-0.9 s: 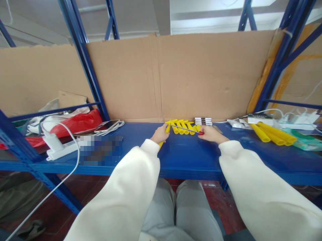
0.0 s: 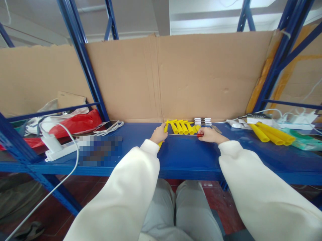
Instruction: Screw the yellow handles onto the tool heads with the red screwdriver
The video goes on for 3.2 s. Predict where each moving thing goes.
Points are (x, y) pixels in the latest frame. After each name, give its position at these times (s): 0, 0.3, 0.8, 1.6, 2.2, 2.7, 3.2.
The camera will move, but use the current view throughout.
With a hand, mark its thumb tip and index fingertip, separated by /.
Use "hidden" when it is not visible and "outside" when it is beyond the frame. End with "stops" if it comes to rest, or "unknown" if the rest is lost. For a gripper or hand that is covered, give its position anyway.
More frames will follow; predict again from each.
yellow T-shaped scraper handle: (165, 132) (170, 131) (182, 131) (184, 131) (179, 131) stops
left hand: (166, 133)/(167, 125) (171, 133)/(174, 123) (181, 136)/(185, 125) (184, 136)/(188, 125) (181, 133)/(183, 121) stops
right hand: (199, 138)/(198, 136) (196, 139)/(194, 137) (187, 127)/(187, 129) (188, 127)/(192, 130) (200, 125)/(199, 127) (216, 131)/(213, 131) (215, 131)/(214, 130)

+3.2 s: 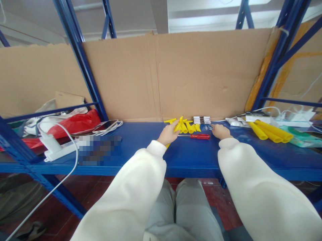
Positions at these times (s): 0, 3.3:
left hand: (178, 131)/(180, 120) (176, 117)/(173, 112)

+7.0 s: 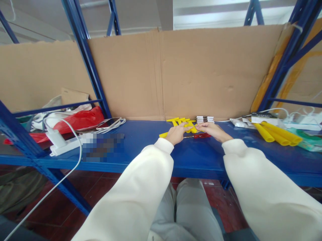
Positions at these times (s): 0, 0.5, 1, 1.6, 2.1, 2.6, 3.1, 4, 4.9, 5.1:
yellow T-shaped scraper handle: (177, 132) (177, 132) (178, 132) (180, 133) (186, 131) stops
thin metal blade: (197, 127) (220, 127) (219, 127) hidden hidden hidden hidden hidden hidden hidden
right hand: (193, 128)/(194, 129) (220, 126)/(223, 129) (219, 126)/(224, 126) (202, 124)/(196, 119) (197, 128)/(190, 127) (200, 125)/(198, 124) (201, 126)/(202, 124) (201, 129)/(199, 130) stops

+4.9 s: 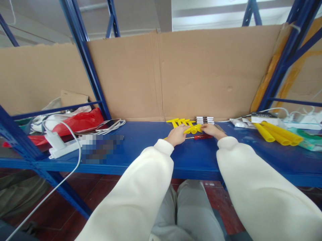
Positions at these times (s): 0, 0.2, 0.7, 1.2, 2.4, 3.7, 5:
yellow T-shaped scraper handle: (187, 131) (187, 131) (182, 131) (196, 123) (169, 124) (170, 126) hidden
left hand: (185, 133)/(191, 127) (185, 133)/(191, 127) (182, 132)/(189, 123) (186, 132)/(188, 123) (171, 124)/(169, 126) (170, 133)/(172, 129) unknown
right hand: (202, 130)/(199, 132) (202, 129)/(198, 131) (187, 127)/(190, 130) (208, 113)/(211, 115) (203, 116)/(202, 117) (200, 118)/(201, 120) (198, 120)/(199, 121)

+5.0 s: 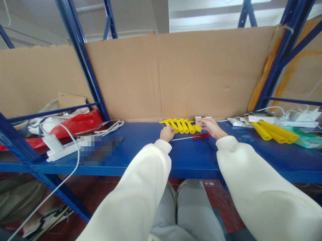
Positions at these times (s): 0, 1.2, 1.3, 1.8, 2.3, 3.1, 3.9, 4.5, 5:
yellow T-shaped scraper handle: (281, 132) (281, 132) (281, 132) (281, 132) (280, 130) hidden (187, 109) (183, 119) (182, 121)
black and white card sleeve: hidden hidden hidden hidden hidden hidden (177, 104) (173, 115) (173, 115)
right hand: (197, 120)/(197, 121) (196, 120)/(197, 121) (196, 120)/(197, 121) (201, 120)/(201, 120) (256, 123)/(258, 121) unknown

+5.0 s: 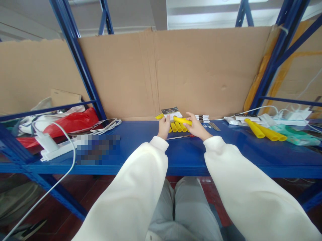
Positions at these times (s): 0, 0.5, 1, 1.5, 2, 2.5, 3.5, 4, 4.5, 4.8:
yellow T-shaped scraper handle: (180, 120) (180, 122) (178, 123) (164, 121) (161, 123) (169, 131) (172, 133) (173, 133) (165, 135) (161, 135)
black and white card sleeve: (171, 114) (174, 115) (174, 116) (178, 117) (192, 113) (202, 111) stops
left hand: (169, 112)/(173, 115) (165, 113)/(170, 114) (164, 112)/(167, 116) (158, 116)/(162, 115) (162, 121)/(155, 115) (169, 123)/(160, 116) (174, 125)/(166, 116) (173, 123)/(163, 118) unknown
right hand: (182, 124)/(182, 112) (184, 115)/(182, 113) (182, 120)/(183, 120) (185, 115)/(189, 119) (198, 112)/(202, 113) (210, 110)/(212, 112) (203, 115)/(205, 112) (197, 118)/(198, 118) (190, 134)/(196, 135) (190, 135)/(195, 136)

